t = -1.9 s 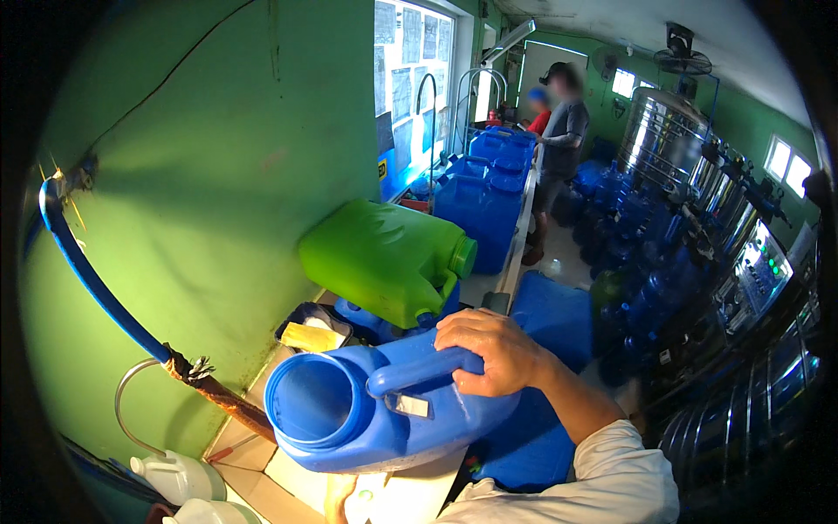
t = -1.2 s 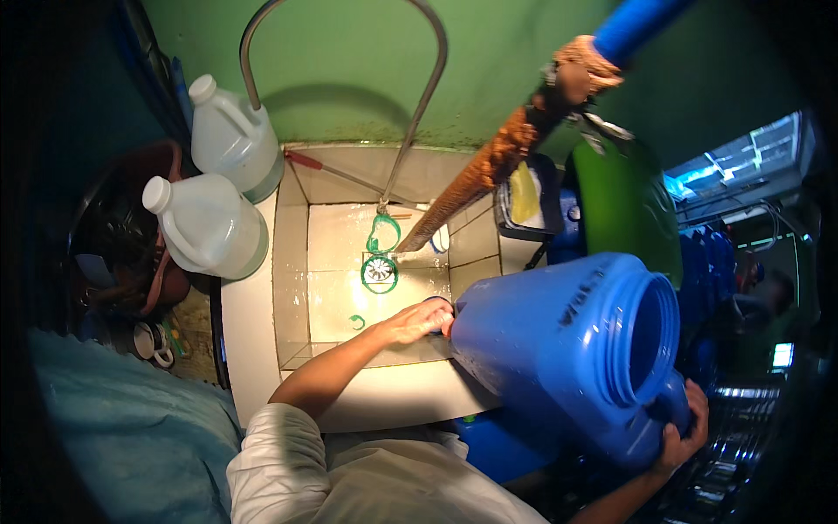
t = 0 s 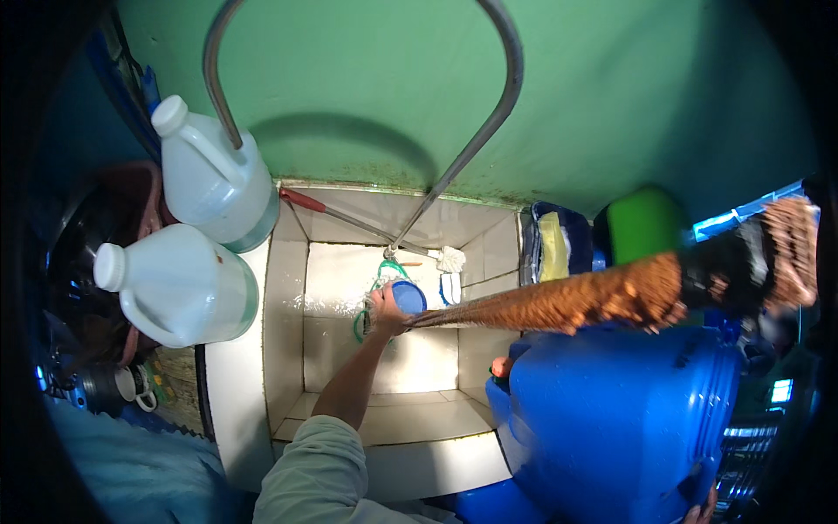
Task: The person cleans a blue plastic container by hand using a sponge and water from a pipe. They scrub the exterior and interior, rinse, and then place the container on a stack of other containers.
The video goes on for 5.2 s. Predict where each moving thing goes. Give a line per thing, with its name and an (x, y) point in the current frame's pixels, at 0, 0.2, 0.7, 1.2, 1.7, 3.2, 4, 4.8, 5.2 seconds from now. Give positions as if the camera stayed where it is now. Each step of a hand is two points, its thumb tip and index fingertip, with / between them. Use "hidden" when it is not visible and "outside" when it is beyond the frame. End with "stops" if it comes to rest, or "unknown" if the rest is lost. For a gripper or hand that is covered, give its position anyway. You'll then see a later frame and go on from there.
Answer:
round blue screw cap: (407, 299) (410, 308) (410, 311) (413, 310) (402, 334) (405, 376) (392, 333) (403, 359) (409, 374)
left hand: (423, 319)/(390, 282) (416, 300)/(394, 287) (386, 296)/(417, 297) (391, 284)/(420, 295) (375, 310)/(398, 316) (406, 306)/(404, 295) (376, 335)/(363, 335) (355, 334)/(349, 329) (407, 309)/(399, 309)
right hand: (695, 507)/(707, 487) (689, 502)/(707, 477) (680, 503)/(706, 477) (641, 515)/(685, 494) (390, 334)/(411, 325) (399, 407)/(416, 390) (395, 349)/(394, 340) (397, 311)/(405, 302) (415, 386)/(416, 368)

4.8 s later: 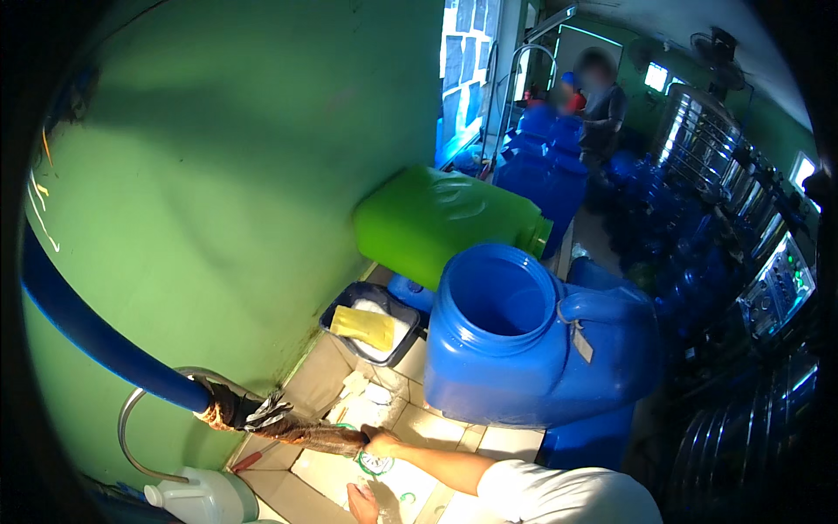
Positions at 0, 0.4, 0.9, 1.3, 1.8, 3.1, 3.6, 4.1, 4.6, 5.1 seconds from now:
large blue water container with tag: (534, 347) (534, 347) (534, 347) (534, 347) (534, 347) (525, 361) (533, 356) (582, 284) (504, 169) (451, 174)
round blue screw cap: (403, 465) (414, 468) (417, 494) (597, 253) (585, 248) (526, 293) (538, 285) (595, 152) (618, 154) (561, 175)
translucent white inner lid: hidden hidden (356, 481) (427, 315) (493, 281) hidden hidden hidden hidden hidden
left hand: (367, 484)/(363, 485) (371, 438)/(369, 442) (363, 463)/(366, 468) (454, 374)/(445, 370) (522, 328)/(503, 308) (512, 253)/(466, 204) (523, 359)/(519, 329) (368, 437)/(349, 420) (395, 466)/(364, 435) (452, 458)/(434, 419)
right hand: (363, 448)/(362, 437) (425, 468)/(412, 460) (430, 493)/(412, 471) (630, 209)/(607, 199) (616, 209)/(582, 217) (558, 317)/(547, 280) (565, 327)/(554, 289) (671, 247)/(651, 202) (604, 189)/(592, 185) (521, 186)/(516, 186)

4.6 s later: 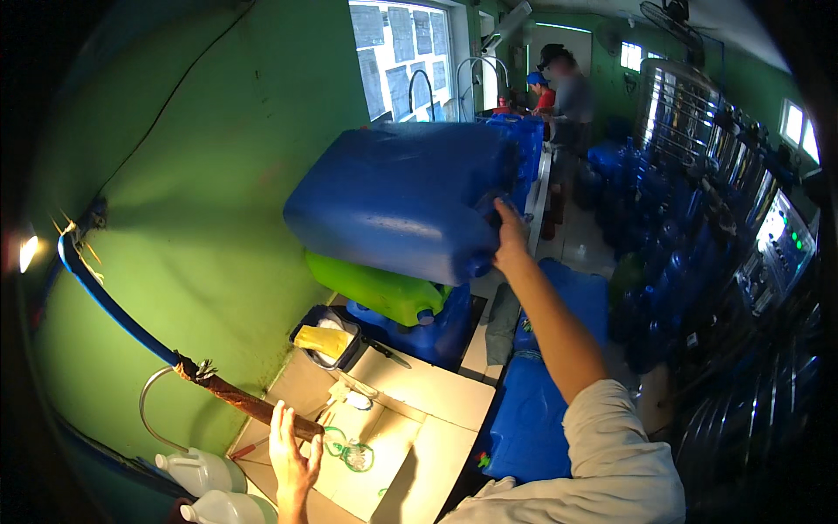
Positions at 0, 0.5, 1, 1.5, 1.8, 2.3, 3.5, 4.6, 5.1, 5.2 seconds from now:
large blue water container with tag: (399, 200) (366, 211) (372, 218) stops
round blue screw cap: (505, 160) (458, 193) (460, 194) (460, 194) (460, 194) (460, 194) hidden hidden hidden hidden
blue water container with printed logo: (574, 301) (574, 301) (574, 301) (566, 310) (576, 293) (474, 416) (342, 464) (345, 462) (342, 469) (342, 468)
left hand: (317, 440)/(289, 411) (369, 442)/(351, 408) (396, 437)/(382, 405) (397, 465)/(385, 441) (404, 460)/(389, 441) (397, 452)/(382, 439) (332, 482)/(320, 474) (329, 480)/(327, 486) stops
right hand: (495, 198)/(492, 195) (423, 211)/(429, 209) (501, 299)/(507, 290) (522, 332)/(524, 320) (592, 287)/(593, 281) (601, 332)/(585, 321) (371, 447)/(354, 439) stops

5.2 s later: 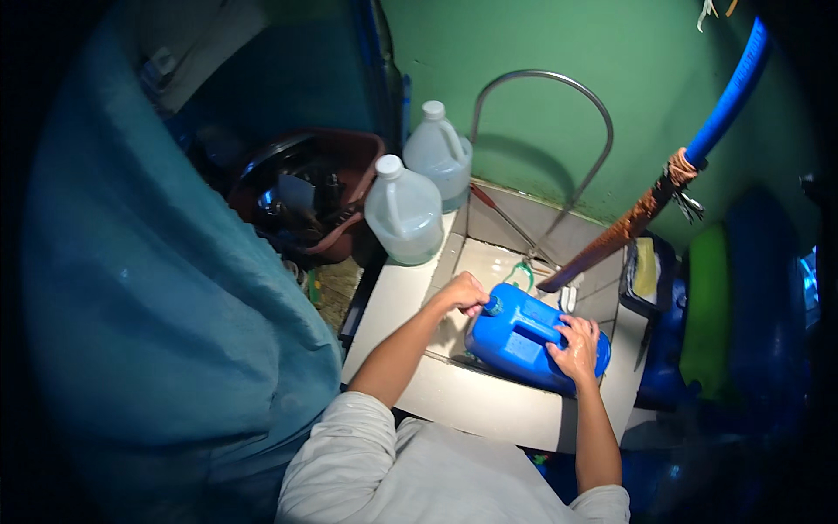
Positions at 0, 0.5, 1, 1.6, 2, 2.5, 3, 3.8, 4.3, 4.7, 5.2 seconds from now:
black-handled knife: (643, 343) (643, 343) (643, 343) (643, 343) (643, 343) (631, 335) (618, 391) (595, 369) (592, 365) (608, 358) (626, 349)
small green plastic seal: (494, 307) (491, 308) (492, 308) (485, 253) (475, 250) stops
left hand: (488, 301)/(482, 304) (485, 305)/(479, 310) (478, 316)/(481, 304) (493, 256)/(475, 235) (485, 309)/(487, 295) (495, 320)/(505, 299) (583, 331)/(580, 323) (573, 321)/(565, 307) (576, 347)/(576, 332) (570, 342)/(569, 327) (572, 338)/(580, 323)
right hand: (549, 347)/(557, 331) (549, 349)/(556, 333) (549, 349)/(557, 333) (543, 348)/(552, 331) (549, 335)/(561, 320) (628, 348)/(631, 342) (610, 387)/(623, 372) (591, 385)/(598, 365) (584, 383)/(592, 365) (577, 369)/(585, 352) (615, 352)/(619, 345)

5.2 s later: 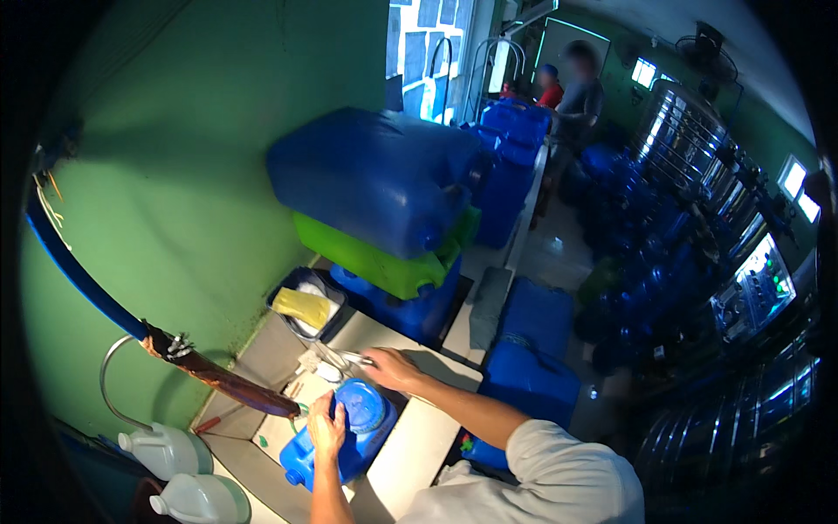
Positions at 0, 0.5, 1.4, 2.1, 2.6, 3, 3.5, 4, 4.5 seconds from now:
blue water container with printed logo: (340, 432) (333, 447) (330, 453) (320, 455) (321, 457) (323, 439) (323, 448) (325, 444) (317, 445)
black-handled knife: (363, 360) (404, 355) stops
large green plastic seal ring: (360, 407) (346, 417) (331, 418) (260, 432) (269, 431) (276, 430) (286, 428) stops
left hand: (342, 406)/(331, 393) (324, 407)/(322, 408) (306, 430)/(299, 427) (220, 434)/(225, 436) (314, 463)/(290, 449) (312, 450)/(292, 447) (288, 477)/(279, 470) (324, 444)/(305, 443) (345, 421)/(317, 402)
right hand: (368, 367)/(364, 358) (342, 408)/(336, 388) (320, 399)/(323, 398) (346, 443)/(336, 426) (326, 450)/(310, 415) (351, 439)/(348, 423) (276, 429)/(290, 417) (298, 410)/(301, 403) (316, 405)/(303, 393)

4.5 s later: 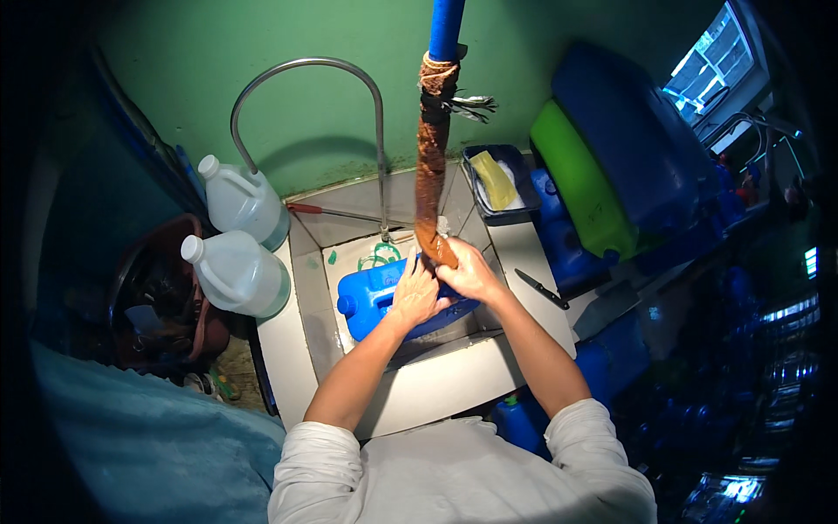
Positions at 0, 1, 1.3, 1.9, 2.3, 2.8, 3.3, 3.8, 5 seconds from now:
yellow sponge: (494, 179) (494, 179) (494, 179) (494, 179) (483, 177) (480, 190) (433, 271) (450, 274) (443, 264)
blue hose with cloth-wrapped end: (436, 102) (420, 109) (420, 109) stops
left hand: (449, 300)/(440, 265) (417, 300)/(415, 275) (412, 296)/(402, 282) (416, 305)/(387, 296) (416, 307)/(389, 297) (418, 307)/(389, 298) (415, 308)/(397, 298) (412, 314)/(402, 300) (413, 301)/(394, 289)
right hand: (445, 268)/(441, 249) (454, 250)/(458, 243) (409, 268)/(414, 258) (457, 241)/(460, 211) (478, 205)/(474, 174) (481, 213)/(480, 183) (430, 293)/(423, 273) (430, 282)/(432, 280) (424, 267)/(430, 246)

